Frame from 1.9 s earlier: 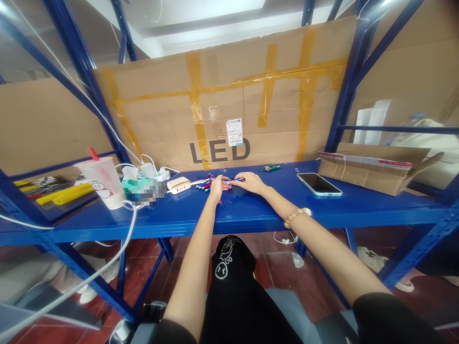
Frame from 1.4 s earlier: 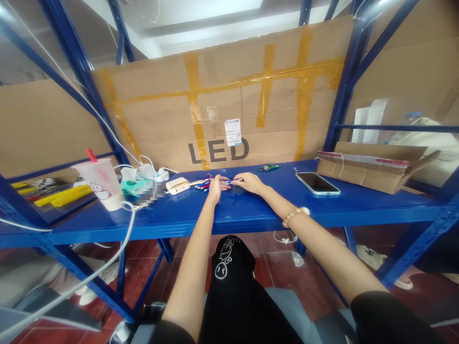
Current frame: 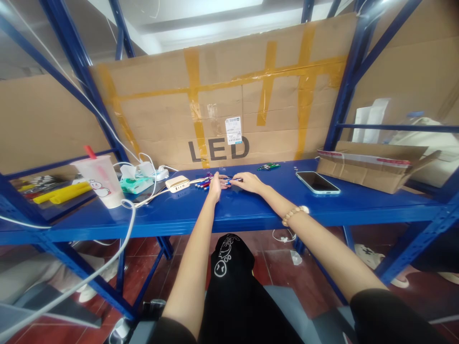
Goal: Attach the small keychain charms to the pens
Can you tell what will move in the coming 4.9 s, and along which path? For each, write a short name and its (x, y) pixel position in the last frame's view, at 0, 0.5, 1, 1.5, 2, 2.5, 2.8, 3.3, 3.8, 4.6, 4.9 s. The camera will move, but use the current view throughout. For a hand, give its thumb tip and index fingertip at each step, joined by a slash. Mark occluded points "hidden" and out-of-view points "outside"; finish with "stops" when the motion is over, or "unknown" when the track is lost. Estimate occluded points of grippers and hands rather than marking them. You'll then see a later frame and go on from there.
black pen: hidden hidden hidden hidden hidden hidden hidden (255, 172) (252, 174) (230, 172) (231, 175)
left hand: (217, 171)/(229, 176) (217, 172)/(229, 178) (228, 177)/(230, 178) (236, 183)/(233, 183) (239, 187)/(234, 187) (226, 183)/(227, 181) (231, 181)/(231, 181) (232, 181)/(231, 181) (232, 179)/(231, 182) (223, 170)/(225, 174) (223, 171)/(226, 177)
right hand: (229, 180)/(230, 183) (230, 181)/(232, 184) (233, 181)/(227, 181) (254, 174)/(257, 170) (253, 173)/(261, 168) (255, 174)/(257, 171) (251, 175)/(255, 172) (256, 175)/(257, 169) (253, 174)/(254, 175) (232, 174)/(227, 170) (229, 174)/(226, 174)

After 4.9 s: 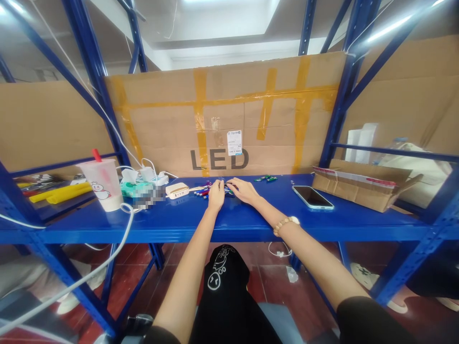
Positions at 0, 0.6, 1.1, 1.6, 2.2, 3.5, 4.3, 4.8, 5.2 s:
right hand: (228, 184)/(225, 184) (228, 186)/(230, 188) (230, 184)/(232, 189) (228, 188)/(231, 196) (228, 191)/(231, 197) (228, 193)/(229, 196) (229, 190)/(233, 199) stops

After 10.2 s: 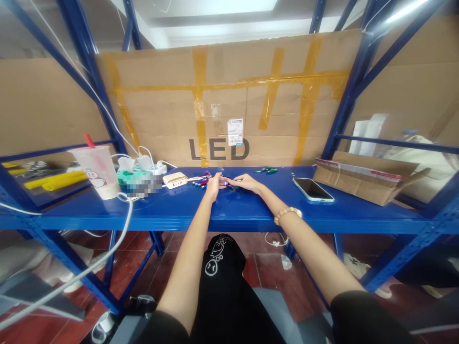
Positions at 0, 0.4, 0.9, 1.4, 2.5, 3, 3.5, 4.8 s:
black pen: (232, 183) (232, 182) (232, 182) (229, 181) (220, 178) (223, 179) hidden hidden
left hand: (221, 172)/(230, 179) (221, 172)/(230, 179) (221, 172)/(230, 179) (223, 173)/(231, 178) (222, 177)/(220, 175) (229, 182)/(227, 180) (227, 187)/(232, 187) (227, 182)/(229, 183)
right hand: (228, 181)/(231, 188) (228, 182)/(230, 188) (228, 180)/(231, 189) (228, 179)/(231, 187) (256, 177)/(260, 175) (254, 176)/(264, 169) (255, 176)/(264, 168) (255, 175)/(262, 174)

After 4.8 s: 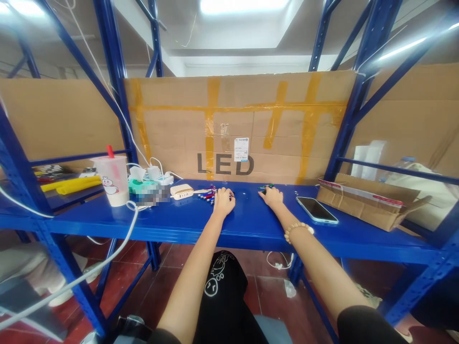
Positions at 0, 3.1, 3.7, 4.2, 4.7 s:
green pen: (264, 188) (247, 186) (256, 178) (242, 193) (242, 193)
left hand: (232, 196)/(234, 198) (266, 210)/(269, 192) (228, 186)/(233, 189) (226, 184)/(231, 185) (228, 184)/(236, 186)
right hand: (259, 192)/(266, 191) (242, 193)/(242, 196) (255, 178)/(252, 179) (239, 193)/(237, 194) (238, 194)/(239, 195)

